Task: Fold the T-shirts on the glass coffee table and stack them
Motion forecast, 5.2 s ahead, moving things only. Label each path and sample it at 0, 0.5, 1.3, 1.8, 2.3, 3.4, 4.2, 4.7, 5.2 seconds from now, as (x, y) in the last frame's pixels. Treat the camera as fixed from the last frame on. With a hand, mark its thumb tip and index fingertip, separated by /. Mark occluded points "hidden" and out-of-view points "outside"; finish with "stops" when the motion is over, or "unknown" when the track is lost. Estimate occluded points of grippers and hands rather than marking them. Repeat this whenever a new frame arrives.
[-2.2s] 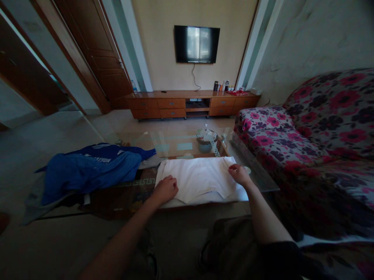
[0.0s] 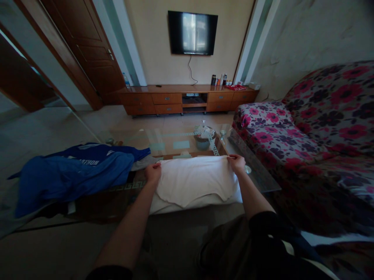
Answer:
left hand: (159, 168)/(159, 165) (163, 164)/(165, 157) (177, 168)/(179, 162) (197, 184)/(198, 178) (176, 211)/(182, 201) (176, 206)/(173, 207) (184, 172)/(183, 163) (167, 170)/(163, 162) (159, 180)/(149, 177)
right hand: (229, 158)/(231, 157) (229, 161)/(226, 156) (217, 164)/(218, 156) (218, 174)/(220, 167) (226, 210)/(222, 202) (219, 207)/(222, 205) (195, 170)/(199, 160) (223, 165)/(231, 159) (206, 181)/(216, 171)

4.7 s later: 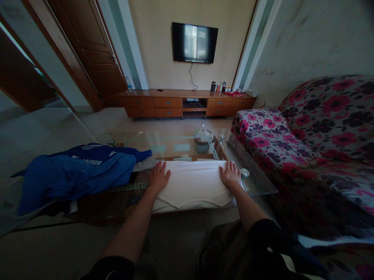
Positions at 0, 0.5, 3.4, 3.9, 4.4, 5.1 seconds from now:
white T-shirt: (195, 184) (198, 185) (196, 184) (198, 184) (201, 183) (204, 185)
left hand: (169, 172)/(166, 164) (161, 181)/(152, 178) unknown
right hand: (223, 168)/(230, 162) (206, 183)/(216, 174) (199, 170)/(199, 167) unknown

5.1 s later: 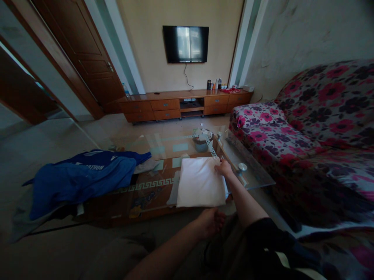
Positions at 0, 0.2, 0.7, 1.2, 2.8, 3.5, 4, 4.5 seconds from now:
white T-shirt: (202, 182) (201, 181) (200, 182) (197, 181) (198, 181) (199, 182) (195, 182) (200, 171)
left hand: (218, 208)/(226, 217) (214, 198)/(217, 202) (193, 185)/(189, 175) (193, 172)/(191, 162) (177, 173)/(179, 170) (179, 177)/(182, 177) (181, 181)/(182, 180) (182, 182)/(183, 181)
right hand: (217, 167)/(220, 161) (214, 163)/(215, 156) (204, 168)/(208, 160) (202, 163)/(208, 157) (211, 175)/(219, 167) (209, 172)/(213, 171) (205, 171)/(206, 174) (209, 158)/(210, 157)

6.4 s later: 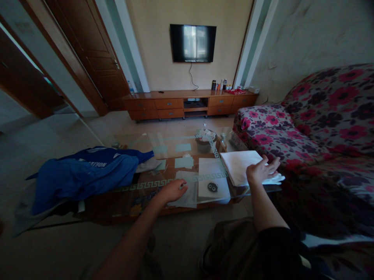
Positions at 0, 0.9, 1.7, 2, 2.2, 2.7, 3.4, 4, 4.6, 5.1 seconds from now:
blue marathon T-shirt: (88, 172) (88, 172) (88, 172) (86, 172) (86, 173) (115, 161) (214, 183) (209, 194) (168, 189) (180, 187)
left hand: (187, 187)/(187, 185) (187, 189)/(187, 185) (122, 172)/(112, 167) unknown
right hand: (254, 166)/(263, 157) (228, 176)/(228, 174) (221, 174)/(221, 174) (220, 174)/(221, 173) (221, 174)/(221, 174) (198, 184)/(198, 170) (220, 160)/(215, 165) (210, 159)/(207, 161) (196, 191)/(185, 181) unknown

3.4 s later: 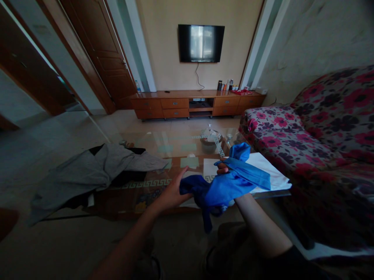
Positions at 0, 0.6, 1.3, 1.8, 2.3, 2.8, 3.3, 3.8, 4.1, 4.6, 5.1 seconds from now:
blue marathon T-shirt: (225, 185) (219, 195) (180, 188) (190, 187) (196, 182) (191, 186) (191, 183) (191, 183) (197, 189) (189, 191) (187, 193)
left hand: (193, 194)/(189, 169) (221, 244)/(226, 230) (167, 168)/(173, 158) (181, 176)/(190, 176) (199, 197)/(190, 170) (181, 174)/(182, 181) (168, 168)/(171, 173) unknown
right hand: (229, 161)/(224, 166) (218, 160)/(215, 161) (205, 192)/(193, 181) unknown

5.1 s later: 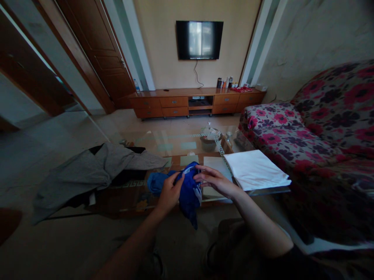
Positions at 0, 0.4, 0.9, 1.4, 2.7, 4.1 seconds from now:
blue marathon T-shirt: (186, 190) (182, 190) (181, 196) (186, 189) (190, 193) (171, 221)
left hand: (186, 175)/(188, 174) (180, 171)/(188, 171) (178, 172)/(184, 174) (174, 168)/(174, 167) (179, 185)/(179, 182) (34, 218)/(71, 198)
right hand: (203, 176)/(196, 169) (200, 186)/(197, 168) (200, 186)/(197, 186) (221, 162)/(224, 165) (221, 160)/(222, 160) unknown

